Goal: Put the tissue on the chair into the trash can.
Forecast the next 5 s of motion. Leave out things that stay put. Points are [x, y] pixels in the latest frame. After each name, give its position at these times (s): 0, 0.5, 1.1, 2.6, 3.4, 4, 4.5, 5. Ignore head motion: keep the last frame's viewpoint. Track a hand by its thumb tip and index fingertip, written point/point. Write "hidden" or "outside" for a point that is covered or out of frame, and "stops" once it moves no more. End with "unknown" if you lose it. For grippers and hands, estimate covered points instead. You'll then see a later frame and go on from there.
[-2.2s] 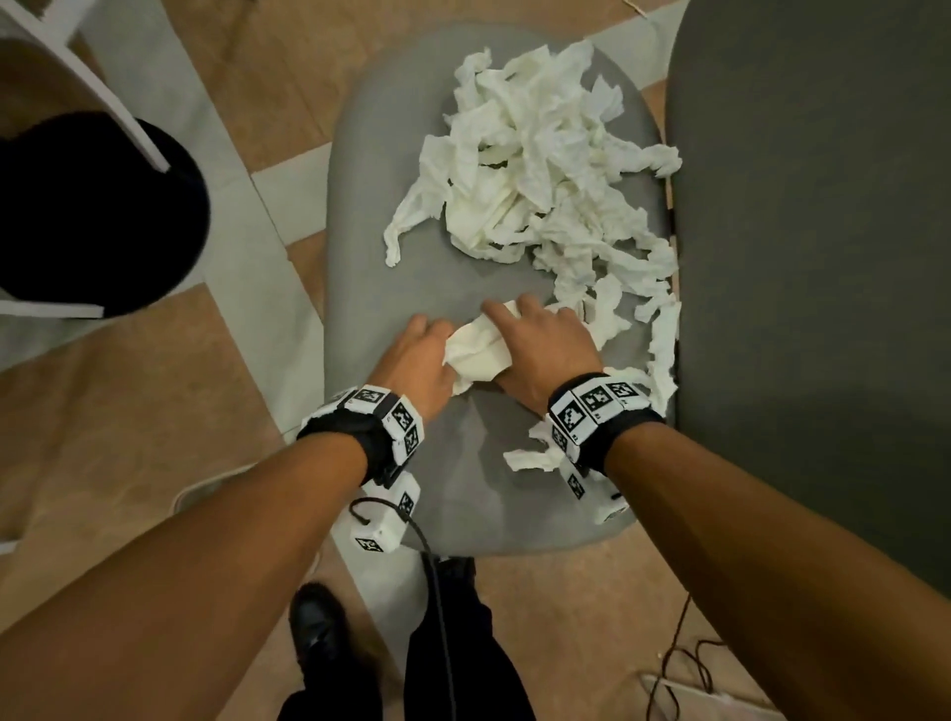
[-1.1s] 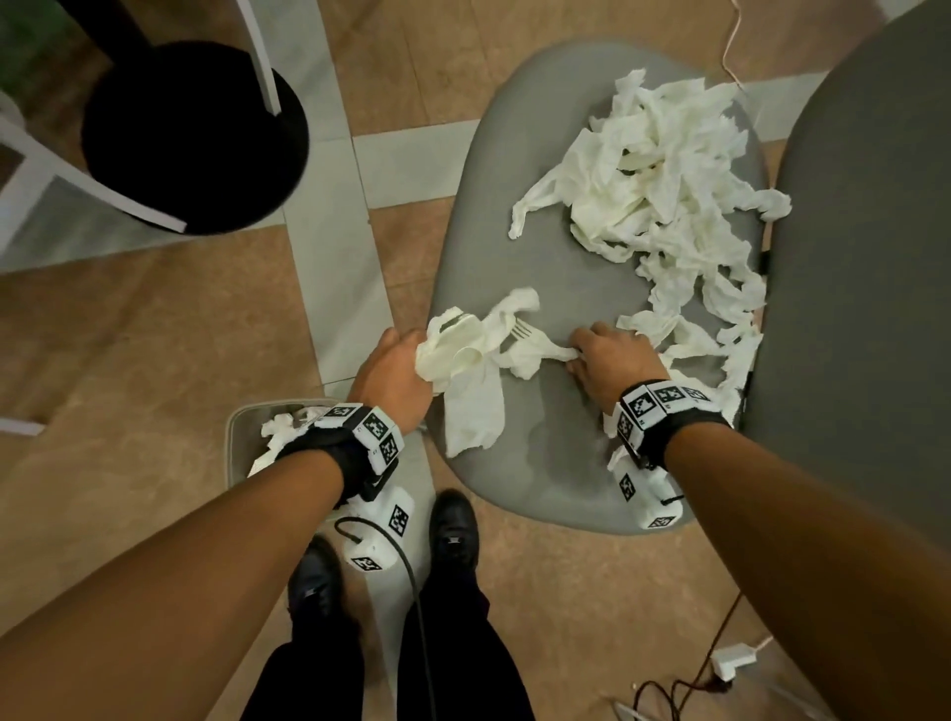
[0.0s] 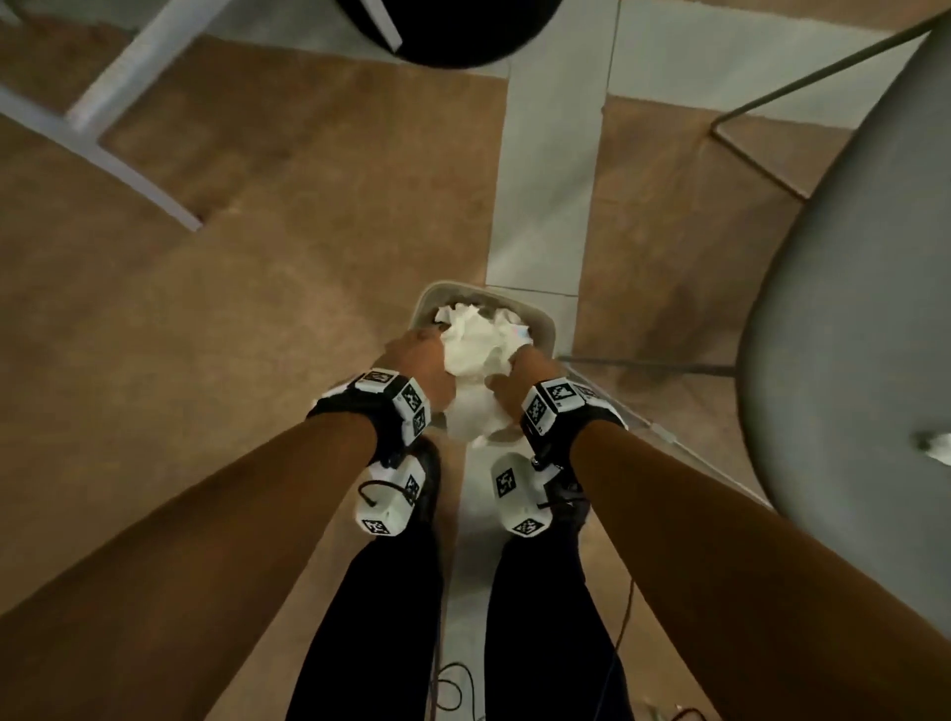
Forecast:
torn white tissue strips: outside outside outside [830, 415] [511, 312] [479, 338] [491, 365] hidden
left hand: [446, 377]/[440, 355] [456, 344]/[456, 321] [652, 310]/[641, 292] outside [539, 324]/[529, 298] [468, 368]/[471, 322] [500, 345]/[503, 326] [884, 225]/[880, 236]
right hand: [486, 375]/[504, 354] [510, 373]/[511, 349] [781, 326]/[760, 303] outside [555, 355]/[534, 324] [519, 365]/[509, 362] [543, 362]/[532, 360] outside/[945, 314]

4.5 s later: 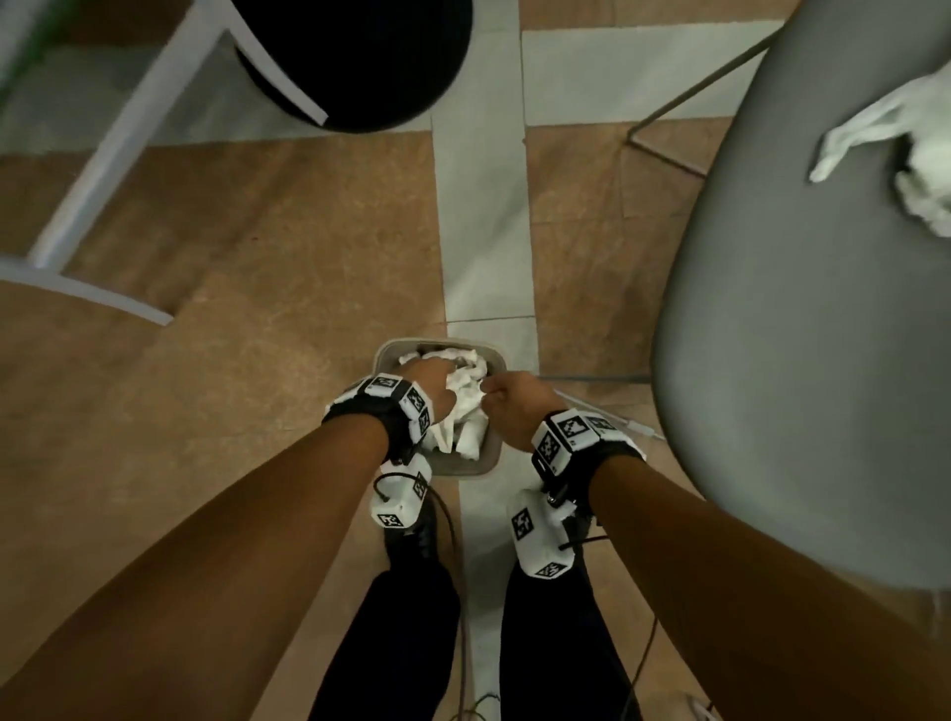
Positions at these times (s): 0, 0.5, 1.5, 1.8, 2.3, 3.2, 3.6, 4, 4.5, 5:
large bunch of white tissue: [914, 149] [914, 149] [879, 236] [892, 261] [883, 260] [765, 241] [634, 312] [474, 374] [432, 372] [442, 385]
left hand: [454, 388]/[457, 368] [734, 246]/[738, 251] outside [900, 322]/outside [906, 267]/[926, 257] [745, 217]/[737, 199] [601, 303]/[602, 286] [457, 368]/[449, 346] [422, 406]/[407, 370] [424, 409]/[398, 374]
right hand: [492, 399]/[484, 397] [848, 310]/[807, 307] outside outside outside outside [767, 317]/[745, 265] [509, 353]/[526, 344] [419, 393]/[426, 376] [453, 396]/[447, 357]

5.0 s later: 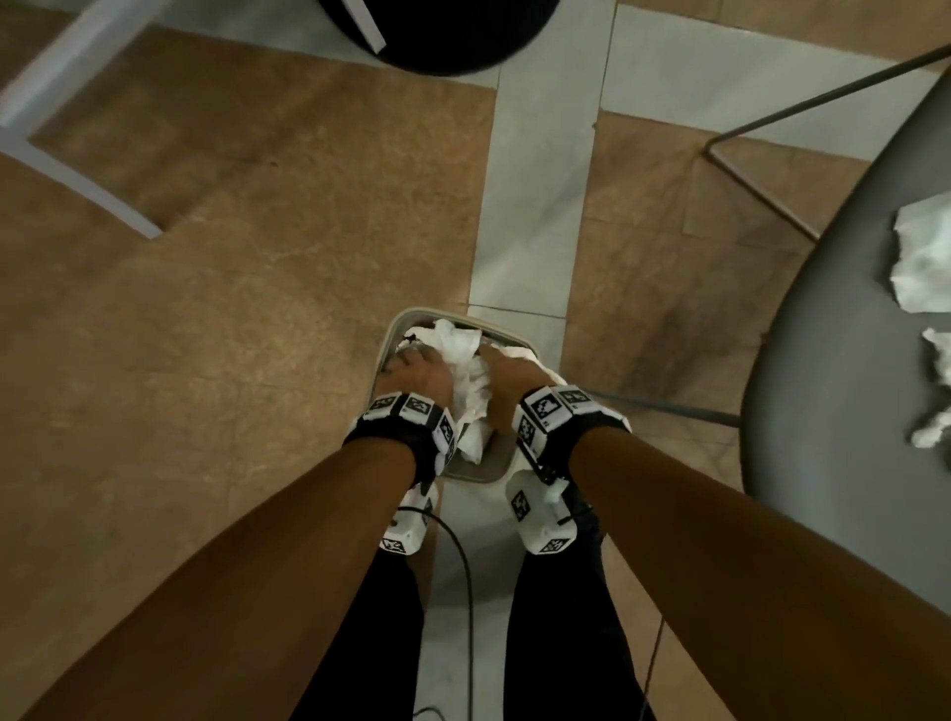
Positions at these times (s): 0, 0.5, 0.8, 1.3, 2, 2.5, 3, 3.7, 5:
large bunch of white tissue: [464, 372] [583, 410] hidden hidden hidden hidden hidden hidden hidden
small bunch of white tissue: outside outside outside outside [752, 264] [452, 366] [443, 373] [450, 386] hidden
left hand: [437, 395]/[414, 348] [598, 303]/[579, 271] outside outside [799, 233]/[790, 219] [463, 414]/[452, 360] [381, 413]/[417, 385] [392, 349]/[400, 315] outside
right hand: [477, 388]/[477, 341] [657, 351]/[642, 316] outside outside [852, 216]/[766, 248] [454, 384]/[467, 360] [437, 414]/[436, 393] [513, 355]/[510, 352] outside

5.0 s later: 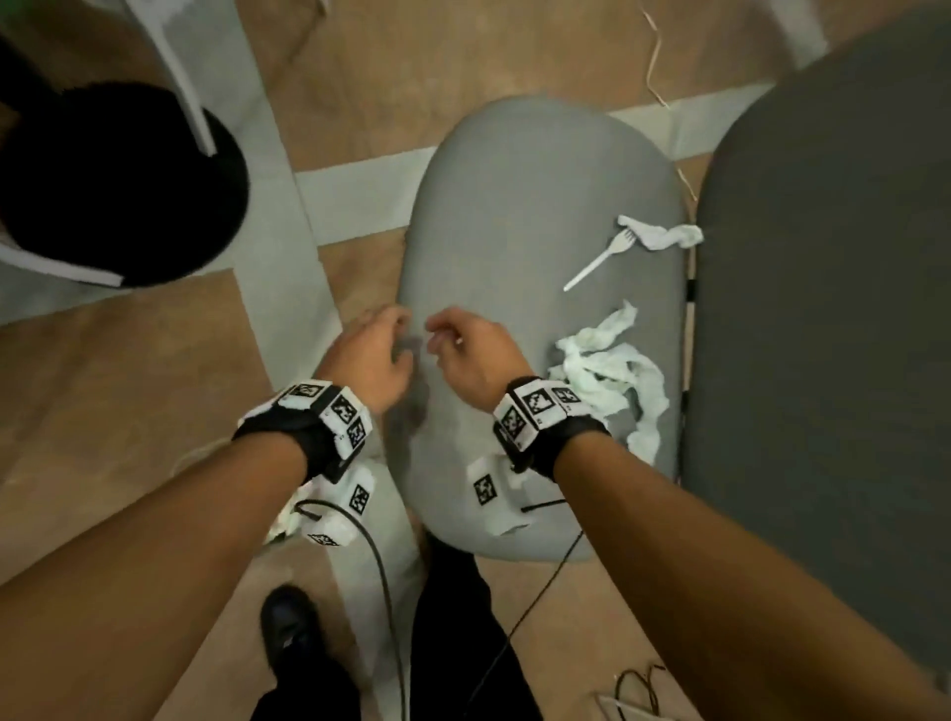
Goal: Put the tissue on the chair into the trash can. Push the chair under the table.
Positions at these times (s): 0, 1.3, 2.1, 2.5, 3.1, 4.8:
white tissue scraps with plastic fork: [612, 375] [583, 281] [285, 412] [246, 484] [223, 490] [113, 638]
left hand: [397, 355]/[399, 321] [562, 292]/[563, 267] [277, 460]/[275, 435] [222, 521]/[219, 465] [164, 491]/[171, 486] unknown
right hand: [434, 341]/[418, 333] [623, 291]/[617, 280] [278, 437]/[282, 424] [268, 480]/[274, 468] [259, 524]/[228, 493] unknown

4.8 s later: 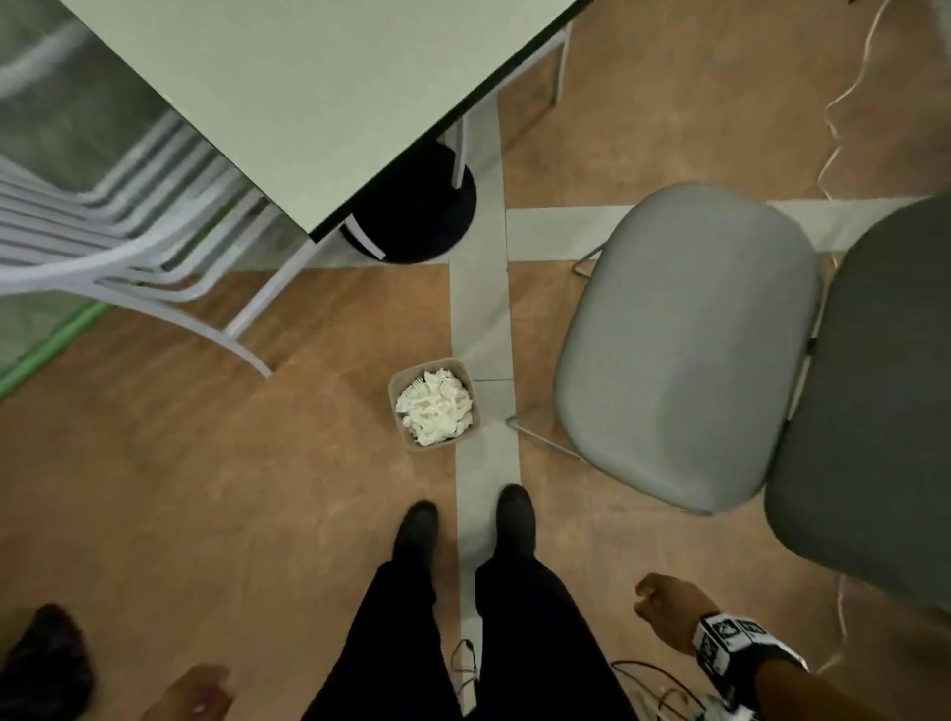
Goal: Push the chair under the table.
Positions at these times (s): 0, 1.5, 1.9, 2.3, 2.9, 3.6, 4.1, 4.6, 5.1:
gray padded chair: [691, 349] [691, 349] [691, 349] [699, 328] [716, 305] [700, 317] [705, 320] [676, 322] [676, 315]

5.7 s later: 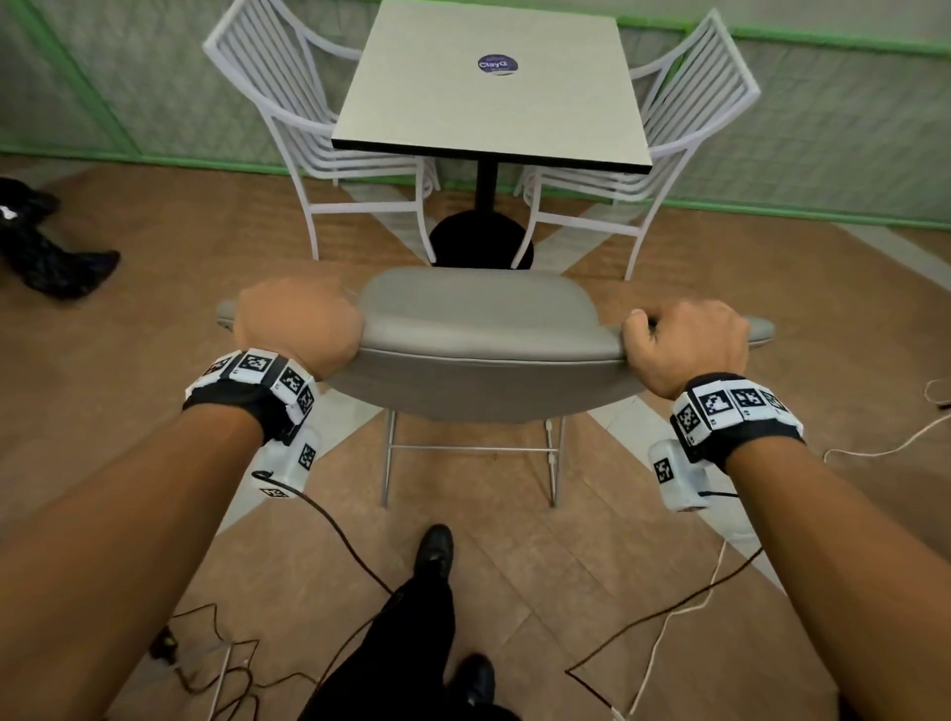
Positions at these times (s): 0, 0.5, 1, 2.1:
gray padded chair: [483, 342] [480, 238] [474, 181] [477, 136]
left hand: [342, 307]/[325, 321] [364, 196]/[348, 214] [372, 132]/[356, 150] [382, 71]/[369, 89]
right hand: [642, 318]/[668, 352] [611, 208]/[633, 233] [593, 149]/[609, 172] [580, 91]/[593, 117]

